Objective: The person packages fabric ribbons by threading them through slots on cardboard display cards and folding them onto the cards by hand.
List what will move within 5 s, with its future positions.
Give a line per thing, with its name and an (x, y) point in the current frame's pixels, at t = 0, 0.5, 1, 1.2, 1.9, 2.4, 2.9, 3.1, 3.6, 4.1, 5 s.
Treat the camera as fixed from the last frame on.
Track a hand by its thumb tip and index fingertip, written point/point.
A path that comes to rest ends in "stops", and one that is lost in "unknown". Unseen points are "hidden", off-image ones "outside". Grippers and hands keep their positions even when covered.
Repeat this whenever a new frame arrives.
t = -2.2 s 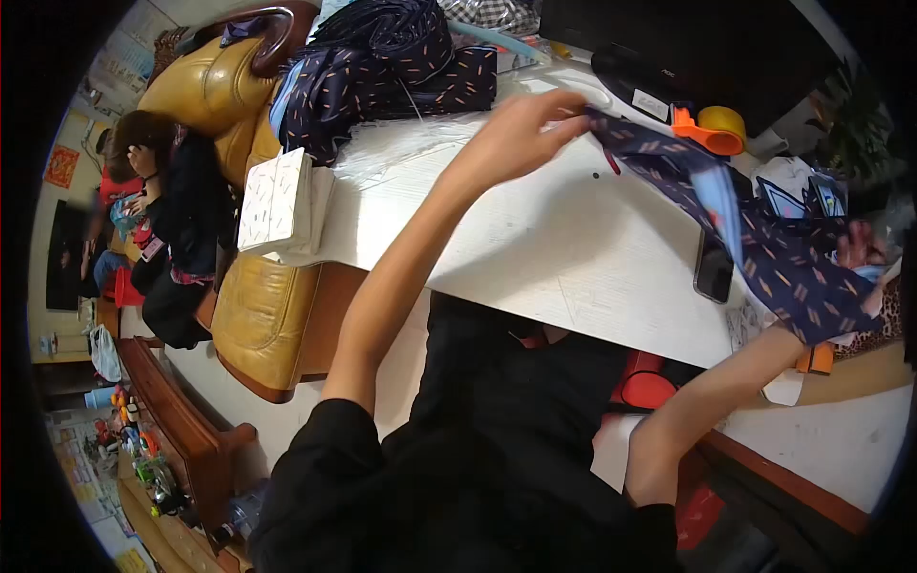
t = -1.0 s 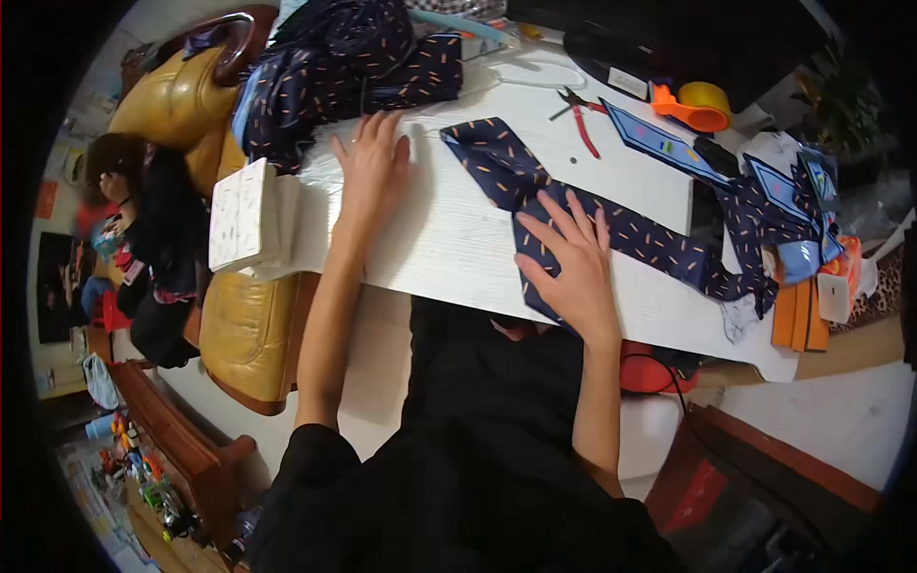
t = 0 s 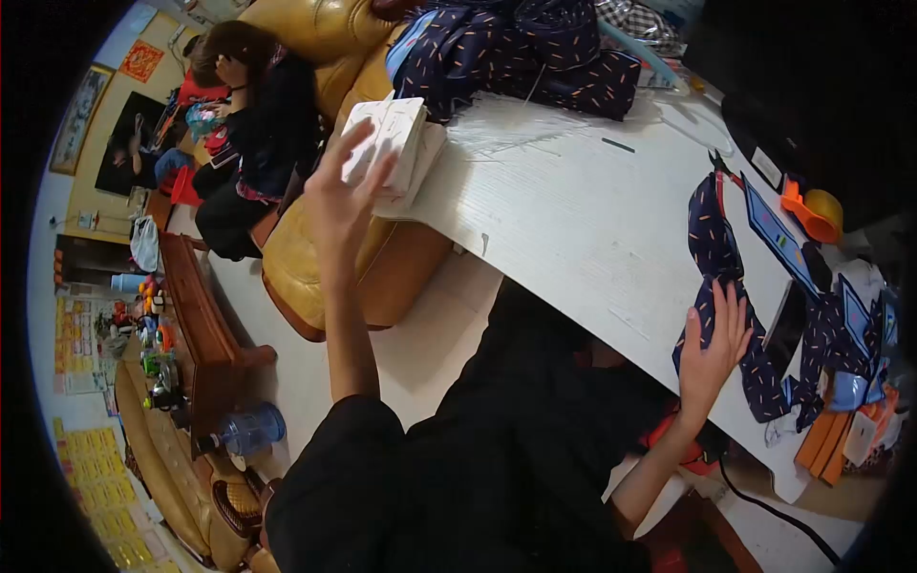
cream slotted display card with dark back: (384, 140) (382, 133) (389, 134) (387, 136) (379, 121) (679, 78) (747, 153) (740, 160) (736, 166) (757, 167) (723, 153)
left hand: (383, 155)/(368, 127) (391, 154)/(380, 131) (383, 157)/(381, 124) (383, 154)/(392, 119) (344, 134)/(346, 112) (639, 96)/(609, 38) (729, 138)/(726, 126) (724, 135)/(725, 124) (717, 135)/(722, 111) (713, 146)/(741, 137) (714, 118)/(710, 114)
right hand: (695, 314)/(716, 284) (698, 316)/(713, 290) (700, 316)/(714, 290) (695, 301)/(710, 269) (398, 219)/(388, 185) (712, 160)/(686, 125) (770, 180)/(770, 197) (758, 180)/(761, 212) (754, 179)/(764, 189) (777, 179)/(779, 170) (748, 184)/(763, 147)

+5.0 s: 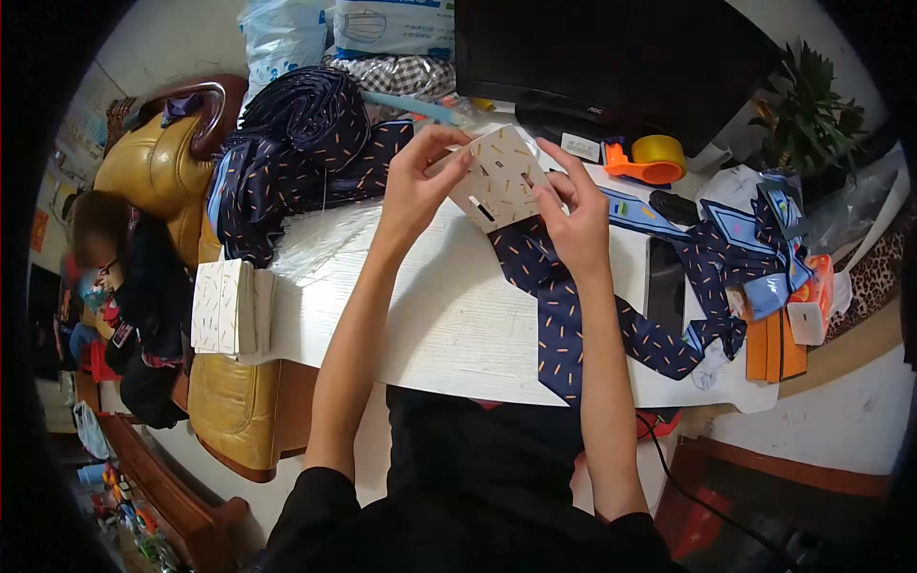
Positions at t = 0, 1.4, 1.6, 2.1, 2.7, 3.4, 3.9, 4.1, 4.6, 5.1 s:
navy and light-blue patterned ribbon: (648, 341) (618, 328) (583, 317) (628, 326) (630, 326) (627, 329) (626, 326) (626, 327) (571, 304) (574, 315)
cream slotted display card with dark back: (499, 178) (529, 172) (548, 178) (555, 188) (561, 205) (554, 207) (559, 209) (557, 211) (555, 198) (558, 276)
left hand: (473, 152)/(470, 148) (496, 169)/(495, 155) (514, 186)/(515, 171) (525, 189)/(541, 186) (534, 212)/(551, 210) (536, 210)/(549, 208) (540, 212)/(554, 209) (539, 213)/(550, 214) (499, 176)/(508, 184) (341, 130)/(355, 133)
right hand: (539, 190)/(542, 145) (611, 399)/(608, 395) (653, 321)/(661, 294) (541, 219)/(558, 196) (551, 228)/(565, 207) (557, 224)/(563, 202) (561, 225)/(569, 198) (560, 223)/(566, 198) (580, 203)/(594, 195) (604, 262)/(595, 220)

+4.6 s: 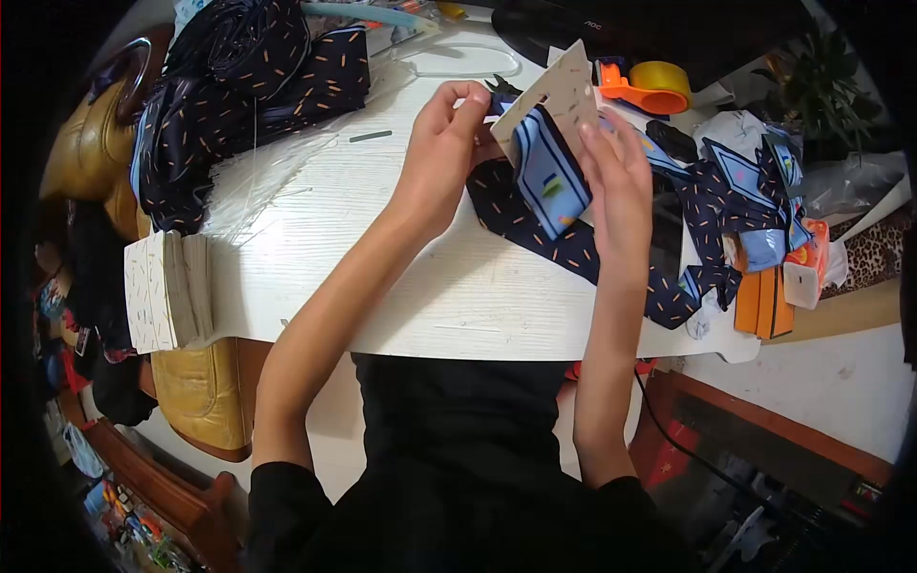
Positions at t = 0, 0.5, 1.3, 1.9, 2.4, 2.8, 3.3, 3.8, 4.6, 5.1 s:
navy and light-blue patterned ribbon: (576, 251) (583, 264) (638, 289) (620, 268) (604, 288) (576, 309) (632, 311) (651, 311) (593, 331) (591, 343)
cream slotted display card with dark back: (552, 117) (563, 216) (579, 154) (560, 231) (539, 250) (517, 277) (530, 274) (546, 283) (564, 287) (566, 286)
left hand: (485, 85)/(494, 97) (265, 39)/(284, 39) (513, 218)/(517, 112) (488, 227)/(501, 268) (501, 261)/(501, 252) (483, 256)/(482, 272) (485, 303)/(497, 237) (484, 332)/(509, 256) (522, 294)/(523, 291) (513, 280)/(507, 299)
right hand: (588, 125)/(598, 117) (623, 202)/(612, 149) (656, 151)/(633, 120) (608, 179)/(589, 152) (583, 203)/(588, 179) (550, 259)/(537, 258) (538, 276)/(544, 290) (549, 293)/(556, 284) (583, 271)/(572, 288) (569, 302)/(571, 300)

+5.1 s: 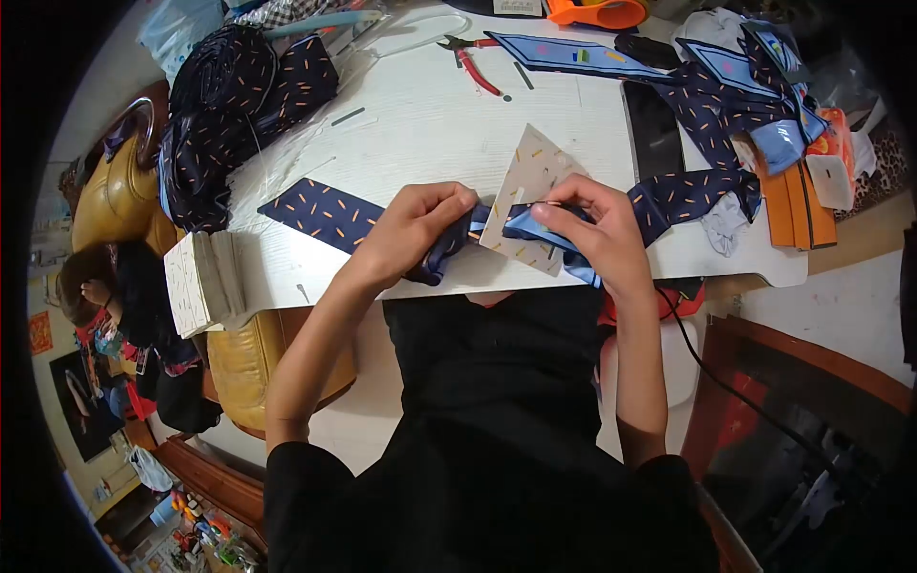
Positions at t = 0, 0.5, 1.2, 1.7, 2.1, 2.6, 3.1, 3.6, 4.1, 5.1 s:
navy and light-blue patterned ribbon: (576, 255) (572, 251) (568, 246) (563, 233) (546, 220) (594, 200) (636, 149) (638, 123) (586, 118) (545, 185)
cream slotted display card with dark back: (533, 198) (532, 187) (541, 193) (531, 196) (507, 205) (415, 198) (427, 213) (421, 192) (327, 163) (606, 116)
left hand: (474, 200)/(479, 223) (478, 195)/(471, 218) (498, 203)/(501, 221) (494, 221)/(507, 188) (494, 203)/(493, 195) (346, 211)/(361, 175) (373, 221)/(389, 199) (392, 205)/(398, 190) (304, 184)/(315, 176) (349, 301)/(352, 276)
right hand: (539, 213)/(544, 212) (536, 213)/(538, 209) (547, 200)/(547, 205) (534, 226)/(544, 205) (547, 196)/(550, 196) (556, 209)/(548, 181) (802, 136)/(790, 121) (868, 130)/(848, 92) unknown

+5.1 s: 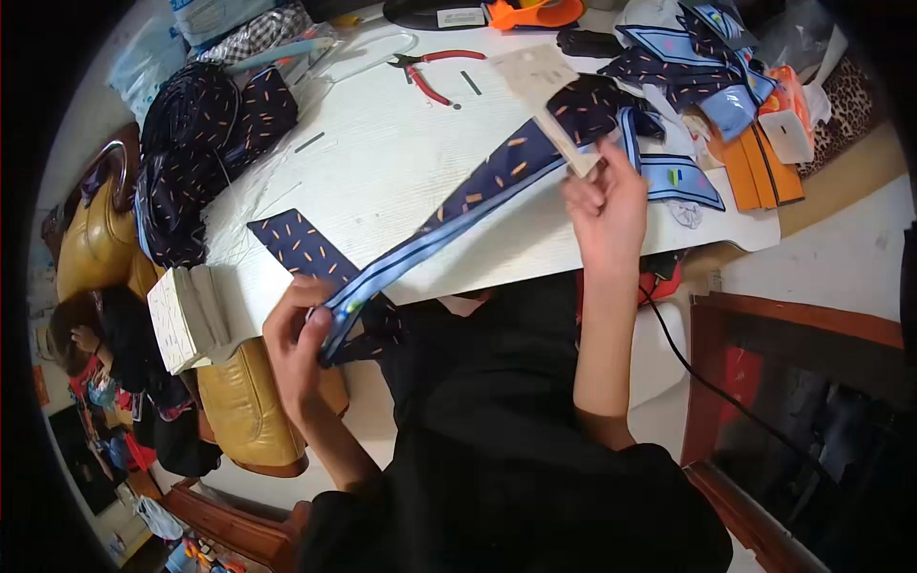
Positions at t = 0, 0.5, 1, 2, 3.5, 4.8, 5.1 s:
navy and light-blue patterned ribbon: (494, 179) (495, 159) (430, 158) (496, 204) (497, 203) (435, 246) (428, 255)
cream slotted display card with dark back: (547, 107) (404, 160) (280, 235) (344, 225) (437, 191) (429, 229) (387, 209)
left hand: (324, 313)/(325, 291) (385, 177)/(374, 149) (224, 278)/(241, 227) (334, 250)/(329, 233) (445, 258)/(445, 243) (383, 229)/(408, 232) (363, 231)/(350, 248)
right hand: (605, 144)/(601, 149) (553, 206)/(519, 211) (597, 177)/(576, 176) unknown

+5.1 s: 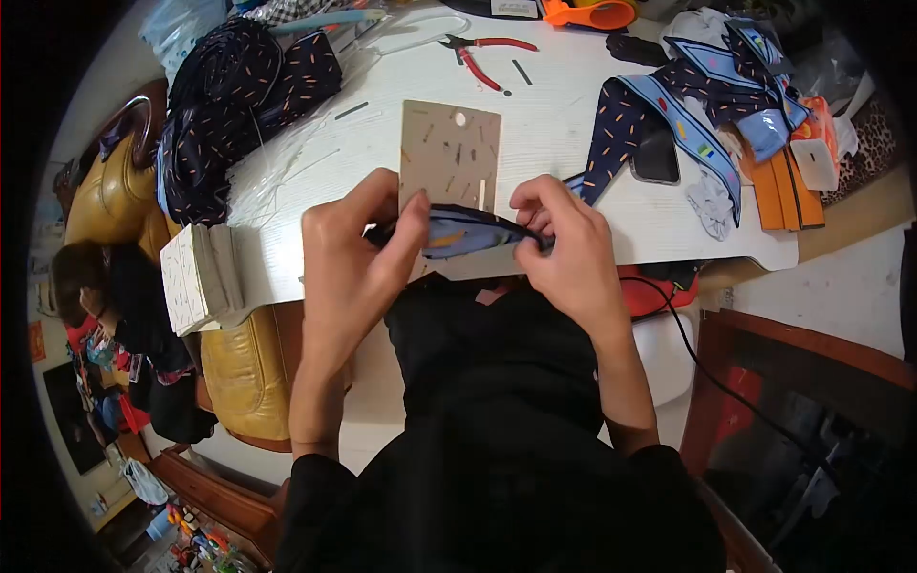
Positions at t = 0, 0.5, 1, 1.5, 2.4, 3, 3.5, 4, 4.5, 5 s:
navy and light-blue patterned ribbon: (480, 232) (382, 175) (379, 63) (384, 200) (399, 149) (417, 159) (406, 89) (416, 162) (485, 168) (500, 205)
cream slotted display card with dark back: (447, 179) (227, 124) hidden (122, 101) (167, 103) (189, 103) (210, 114) (226, 92) (375, 69) (403, 108)
left hand: (420, 198)/(401, 214) (149, 168)/(165, 147) unknown
right hand: (534, 238)/(522, 204) (620, 159)/(608, 146) (660, 165)/(666, 143) (719, 182)/(736, 186) (795, 147)/(797, 143) (831, 181)/(818, 147) (880, 170)/(878, 164) (837, 136)/(821, 101) (535, 104)/(514, 109) (534, 115)/(488, 146)

